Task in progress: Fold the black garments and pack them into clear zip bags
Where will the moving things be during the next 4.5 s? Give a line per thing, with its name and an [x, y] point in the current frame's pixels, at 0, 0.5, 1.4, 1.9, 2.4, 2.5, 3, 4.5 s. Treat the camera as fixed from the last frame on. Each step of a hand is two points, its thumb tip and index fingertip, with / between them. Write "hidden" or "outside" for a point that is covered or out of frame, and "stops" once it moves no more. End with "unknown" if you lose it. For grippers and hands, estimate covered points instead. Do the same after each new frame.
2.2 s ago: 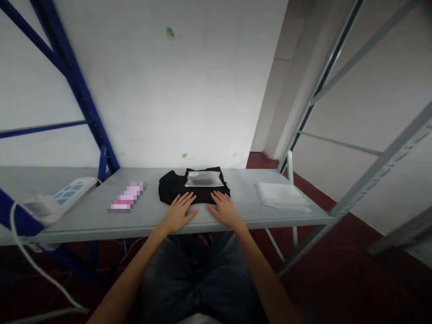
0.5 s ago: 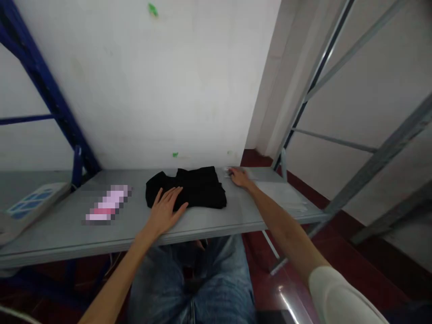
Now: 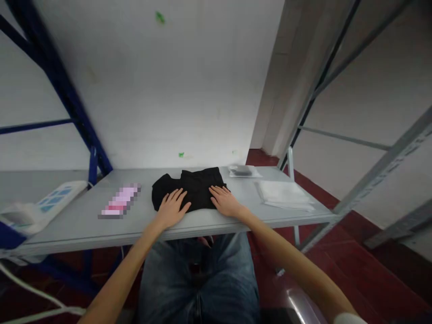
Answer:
black garment: [194, 188] [199, 190] [199, 192] [197, 193] [198, 193] [198, 194] [195, 193] [197, 197]
left hand: [189, 203]/[188, 193] [188, 174]/[186, 170] [181, 196]/[187, 189] [181, 199]/[187, 194] [181, 196]/[187, 197] [178, 190]/[183, 187] [163, 182]/[164, 180] [170, 222]/[172, 202]
right hand: [212, 198]/[208, 189] [218, 180]/[213, 171] [234, 197]/[227, 196] [230, 194]/[224, 192] [232, 193]/[227, 192] [231, 194]/[225, 192] [204, 193]/[198, 186] [232, 211]/[226, 211]

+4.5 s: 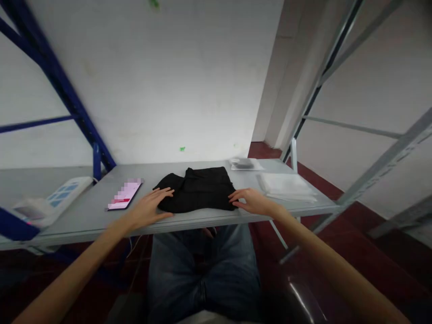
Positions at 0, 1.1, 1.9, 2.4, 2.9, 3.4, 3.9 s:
left hand: [172, 215]/[174, 196] [172, 180]/[169, 181] [169, 183]/[160, 184] [167, 183]/[160, 185] [170, 180]/[163, 179] [173, 190]/[167, 185] unknown
right hand: [233, 203]/[228, 204] [226, 173]/[225, 174] [212, 176]/[211, 170] [173, 196]/[184, 180] [172, 197]/[184, 181] stops

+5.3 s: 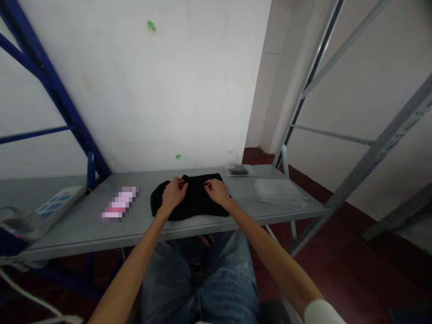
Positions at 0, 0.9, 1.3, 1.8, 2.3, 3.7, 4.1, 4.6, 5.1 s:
empty clear zip bag: hidden hidden hidden hidden hidden hidden [280, 190] [279, 193] [218, 188]
left hand: [190, 185]/[186, 184] [192, 190]/[179, 183] [198, 193]/[178, 184] [199, 195]/[189, 187] [197, 200]/[200, 192] [196, 203]/[199, 192] [208, 192]/[211, 182] [208, 195]/[211, 186] [204, 197]/[203, 183]
right hand: [206, 186]/[205, 184] [179, 185]/[192, 189] [189, 190]/[192, 188] [193, 179]/[197, 173] [214, 187]/[215, 179] [206, 192]/[209, 182] [270, 196]/[266, 191] [269, 200]/[268, 199] [216, 194]/[213, 192]

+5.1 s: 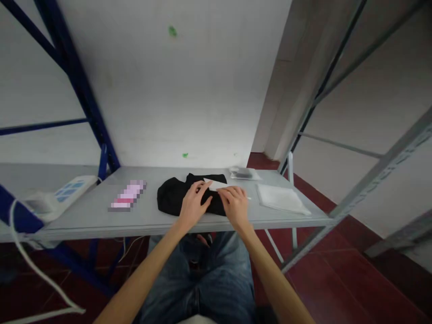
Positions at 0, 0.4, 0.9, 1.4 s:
empty clear zip bag: [224, 187] [201, 187] [197, 189] [205, 187]
left hand: [209, 195]/[210, 182] [185, 196]/[186, 197] [208, 203]/[211, 197] [199, 196]/[202, 195]
right hand: [221, 193]/[218, 191] [222, 197]/[216, 190] [215, 197]/[211, 196] [225, 192]/[219, 192]

